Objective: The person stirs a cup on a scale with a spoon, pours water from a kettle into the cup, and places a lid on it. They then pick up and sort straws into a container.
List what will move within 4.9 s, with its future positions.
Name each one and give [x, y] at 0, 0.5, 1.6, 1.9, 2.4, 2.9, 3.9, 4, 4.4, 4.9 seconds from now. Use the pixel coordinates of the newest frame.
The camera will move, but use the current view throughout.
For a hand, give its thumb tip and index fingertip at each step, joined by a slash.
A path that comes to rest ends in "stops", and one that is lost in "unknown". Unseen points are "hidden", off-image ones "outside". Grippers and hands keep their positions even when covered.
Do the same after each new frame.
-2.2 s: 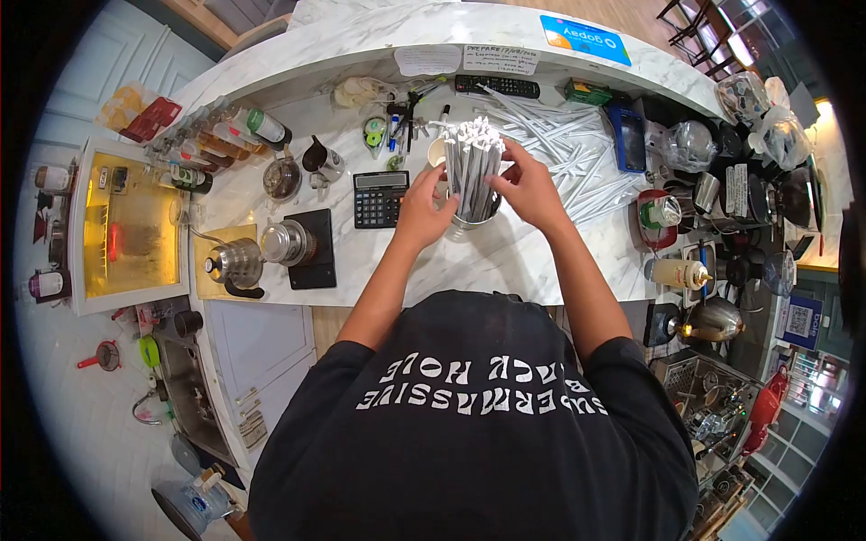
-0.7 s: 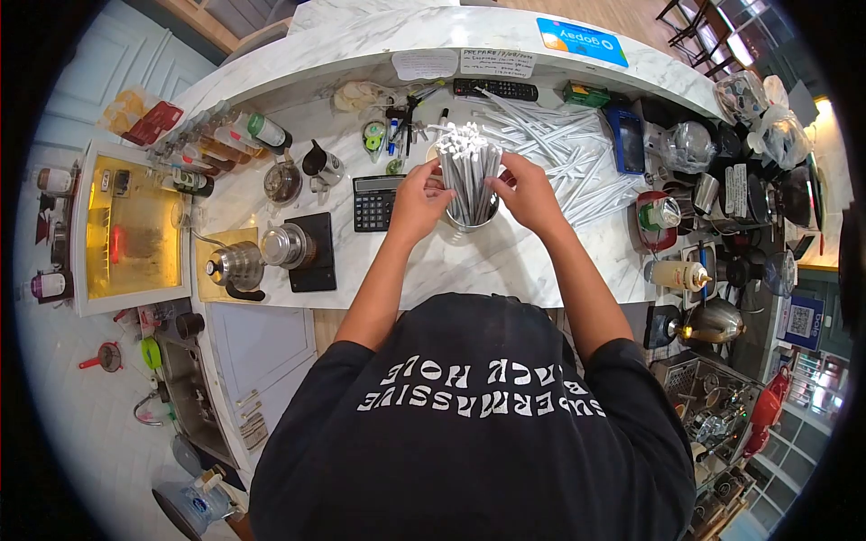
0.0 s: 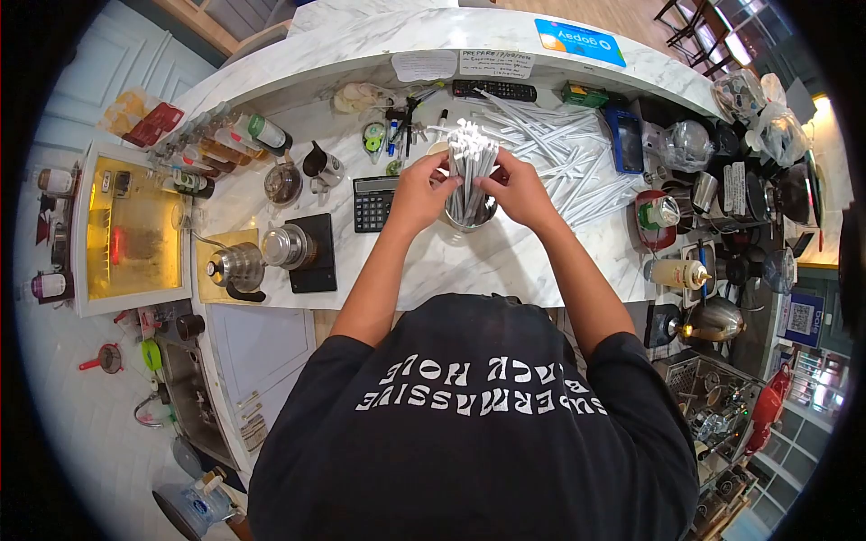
white paper-wrapped straw: hidden hidden hidden hidden hidden [551, 205] [571, 196] [572, 195] [560, 211] [461, 249]
white paper-wrapped straw: hidden hidden hidden hidden hidden hidden [634, 221] [636, 224] [637, 240] [586, 215]
left hand: [458, 178]/[454, 156] [461, 195]/[452, 165] [459, 185]/[448, 168] [450, 199]/[430, 159] [469, 271]/[460, 249] [542, 241]/[534, 225] [547, 217]/[546, 210] [549, 214]/[548, 207] [518, 220]/[519, 197] [405, 250]/[394, 218]
right hand: [479, 180]/[480, 148] [487, 180]/[487, 146] [483, 179]/[487, 165] [513, 192]/[523, 163] [581, 227]/[582, 216] [574, 208]/[569, 204] [627, 219]/[631, 211] [630, 222]/[634, 214] [636, 238]/[641, 229] [601, 208]/[607, 196]

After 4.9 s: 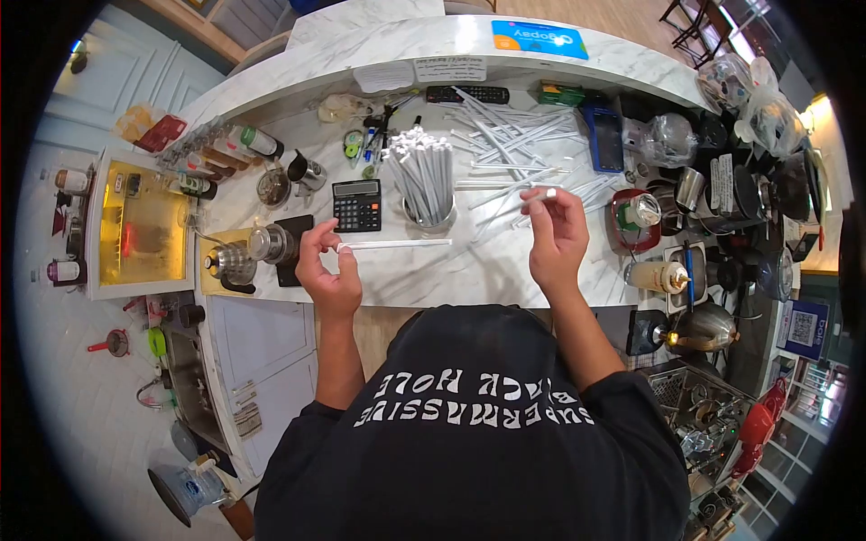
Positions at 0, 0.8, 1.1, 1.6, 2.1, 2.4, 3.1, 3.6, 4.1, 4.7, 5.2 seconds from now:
white paper-wrapped straw: [394, 245] [384, 181] hidden hidden hidden hidden hidden hidden hidden hidden hidden
white paper-wrapped straw: hidden hidden hidden hidden hidden hidden [519, 239] [595, 202] [588, 216] [452, 173] hidden
white paper-wrapped straw: hidden hidden hidden hidden hidden hidden hidden [530, 202] [487, 230] [390, 241] [371, 188]
left hand: [343, 245]/[331, 217] [372, 166]/[370, 135] [400, 182]/[387, 154] [400, 167]/[395, 135] [406, 172]/[398, 139] [399, 193]/[368, 160] [464, 257]/[457, 242] [508, 224]/[504, 213] [480, 256]/[474, 250] [405, 262]/[397, 260] [392, 215]/[382, 213]
right hand: [532, 202]/[539, 189] [458, 203]/[465, 188] [463, 208]/[470, 195] [440, 175]/[432, 144] [458, 192]/[462, 159] [500, 221]/[501, 201] [521, 236]/[520, 225] [587, 211]/[591, 204] [583, 216]/[587, 210] [457, 176]/[461, 157] [452, 222]/[463, 199]

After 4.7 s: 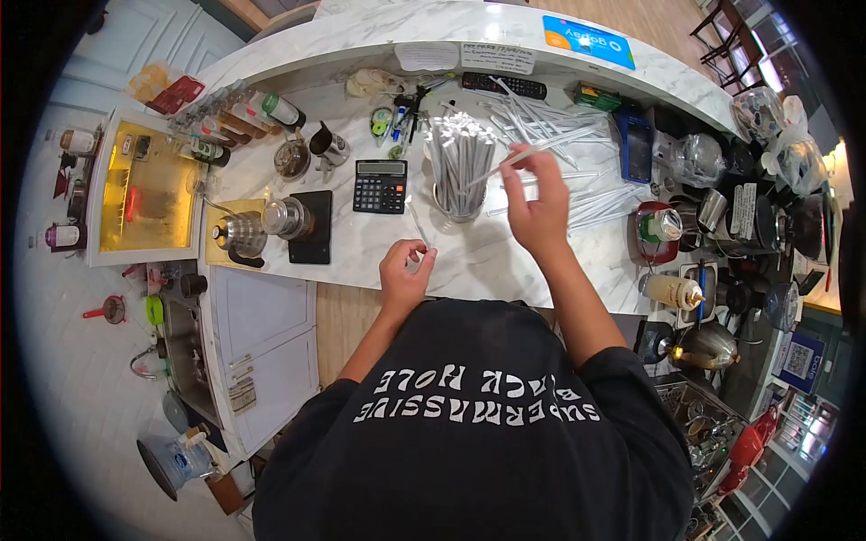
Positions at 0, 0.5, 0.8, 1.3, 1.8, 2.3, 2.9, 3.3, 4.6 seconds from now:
white paper-wrapped straw: [418, 227] [407, 170] [435, 153] hidden hidden hidden hidden hidden hidden
white paper-wrapped straw: hidden hidden hidden hidden hidden [535, 203] [559, 225] [619, 225] [556, 192]
white paper-wrapped straw: hidden hidden hidden hidden hidden [551, 180] [551, 180] [556, 183] [429, 216]
left hand: [432, 250]/[423, 247] [427, 201]/[415, 197] [443, 182]/[435, 163] [455, 164]/[436, 117] [461, 169]/[435, 114] [444, 242]/[411, 200] [500, 246]/[489, 226] [537, 189]/[515, 171] [379, 242]/[374, 231]
right hand: [505, 171]/[513, 151] [486, 215]/[499, 192] [496, 224]/[510, 206] [492, 175]/[505, 157] [484, 169]/[492, 154] [525, 209]/[526, 200] [571, 227]/[573, 215] [621, 226]/[622, 216] [569, 183]/[572, 175]

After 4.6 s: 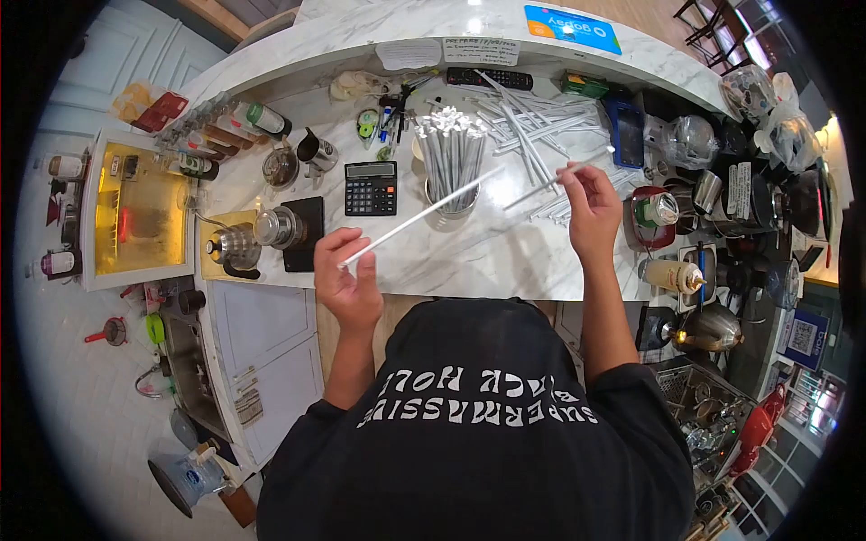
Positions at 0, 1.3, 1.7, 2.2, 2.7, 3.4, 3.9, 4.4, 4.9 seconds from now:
white paper-wrapped straw: hidden hidden hidden [526, 152] [526, 152] [522, 158] [503, 195] [484, 202] [428, 194]
white paper-wrapped straw: hidden hidden hidden [533, 148] [533, 148] [559, 210] [548, 204] [550, 230] [512, 243]
left hand: [372, 248]/[366, 236] [441, 161]/[431, 148] [419, 193]/[385, 167] [436, 241]/[400, 216] [500, 236]/[495, 225] [536, 191]/[527, 194] [516, 243]/[509, 243] [490, 255]/[485, 252] [443, 239]/[439, 234]
right hand: [561, 174]/[564, 166] [495, 231]/[501, 222] [515, 225]/[519, 217] [545, 182]/[551, 177] [552, 192]/[558, 190] [569, 236]/[574, 234] [554, 228]/[562, 224] [556, 238]/[549, 245] [534, 269]/[535, 273]

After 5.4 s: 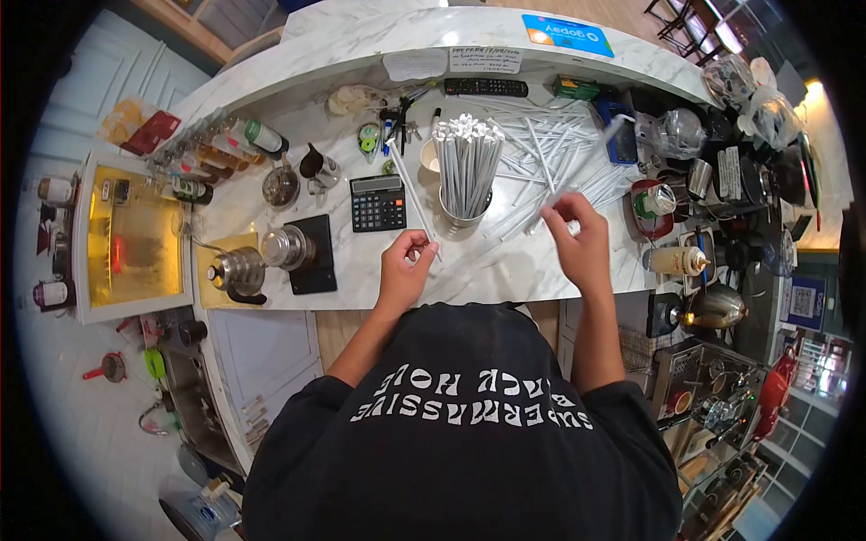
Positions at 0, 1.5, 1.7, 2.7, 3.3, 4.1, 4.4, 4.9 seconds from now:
white paper-wrapped straw: hidden hidden hidden [528, 215] [540, 214] [548, 217] [539, 217] [520, 196]
white paper-wrapped straw: hidden hidden hidden hidden [556, 166] [573, 177] [592, 193] [611, 172]
left hand: [434, 243]/[429, 239] [454, 180]/[441, 166] [450, 187]/[434, 165] [502, 218]/[459, 190] [524, 237]/[518, 223] [534, 247]/[530, 248] [525, 245]/[520, 244] [502, 241]/[497, 240]
right hand: [541, 213]/[545, 205] [483, 176]/[494, 177] [494, 183]/[499, 179] [551, 212]/[555, 206] [560, 210]/[563, 207] [573, 216]/[573, 211] [584, 212]/[585, 209] [595, 220]/[600, 215]

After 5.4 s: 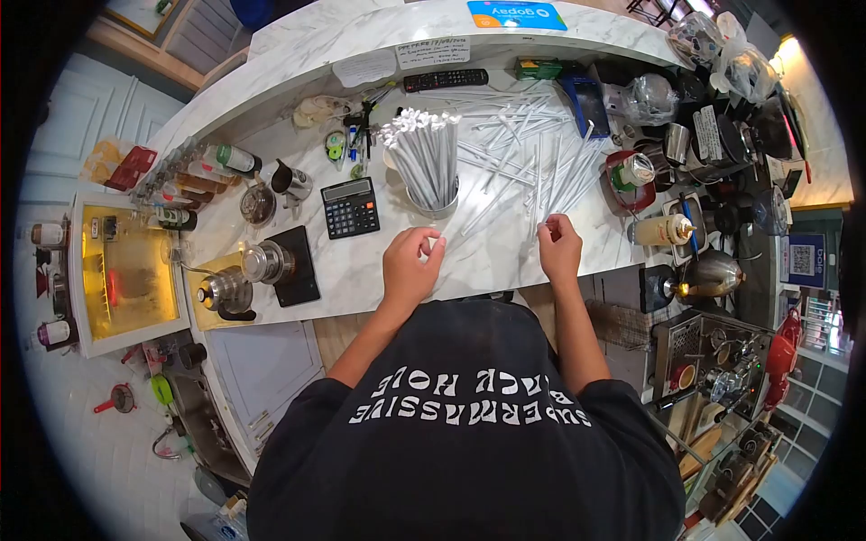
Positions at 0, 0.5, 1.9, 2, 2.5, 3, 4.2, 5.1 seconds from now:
white paper-wrapped straw: [467, 220] [432, 201] hidden hidden hidden hidden hidden hidden
white paper-wrapped straw: hidden hidden hidden hidden hidden hidden [492, 196] [393, 193]
left hand: [440, 238]/[434, 233] [416, 244]/[411, 240] [395, 226]/[384, 210] [395, 228]/[384, 214] [404, 155]/[384, 125] [429, 185]/[401, 156] [495, 230]/[487, 224] [409, 218]/[398, 217]
right hand: [542, 222]/[547, 218] [511, 210]/[517, 203] [494, 201]/[502, 193] [488, 181]/[496, 172] [437, 151]/[442, 146] [506, 187]/[508, 172] [556, 206]/[556, 208] [477, 217]/[481, 209]

